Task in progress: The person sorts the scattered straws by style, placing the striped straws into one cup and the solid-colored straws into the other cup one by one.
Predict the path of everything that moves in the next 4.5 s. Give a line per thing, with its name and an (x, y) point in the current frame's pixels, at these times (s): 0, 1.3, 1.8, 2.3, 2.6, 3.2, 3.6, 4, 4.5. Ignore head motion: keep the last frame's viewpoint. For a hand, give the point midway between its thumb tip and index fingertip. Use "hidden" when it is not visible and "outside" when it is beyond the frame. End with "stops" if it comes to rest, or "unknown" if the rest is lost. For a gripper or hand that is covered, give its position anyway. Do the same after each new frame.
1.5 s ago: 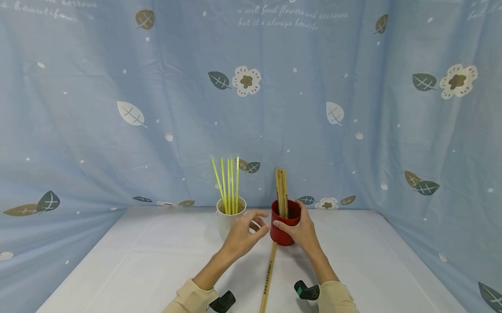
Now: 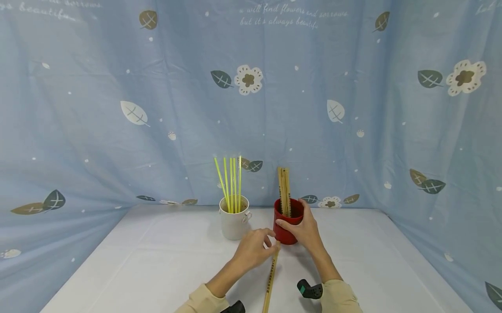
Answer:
left hand: (276, 245) (278, 264) (278, 271) (276, 278) (276, 279) (276, 276) stops

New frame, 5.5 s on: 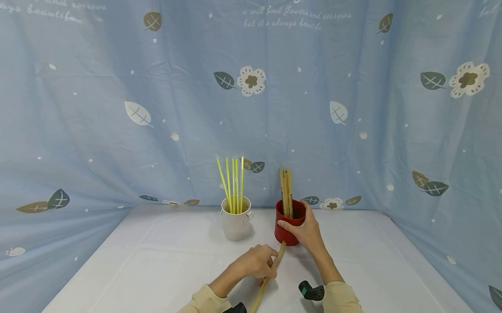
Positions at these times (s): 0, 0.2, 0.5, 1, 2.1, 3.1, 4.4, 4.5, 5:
tan paper-wrapped straw: (268, 278) (267, 278) (266, 277) (264, 274) (266, 266) (270, 246) (277, 204) (279, 201) (282, 188)
left hand: (276, 269) (276, 270) (276, 269) (275, 269) (273, 267) (275, 236) (277, 193) (278, 190) (282, 179)

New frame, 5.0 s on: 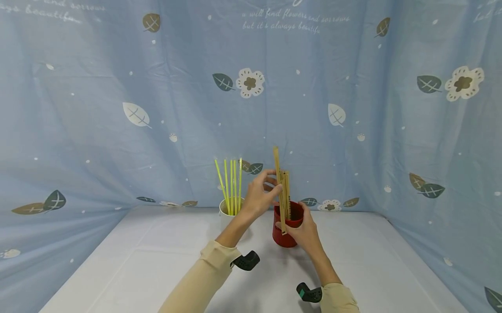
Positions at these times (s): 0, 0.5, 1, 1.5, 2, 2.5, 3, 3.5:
tan paper-wrapped straw: (280, 190) (282, 183) (283, 179) (285, 188) (287, 198) (287, 205) hidden hidden
left hand: (280, 181) (281, 174) (282, 170) (285, 181) (287, 190) (287, 193) (285, 188) (279, 196)

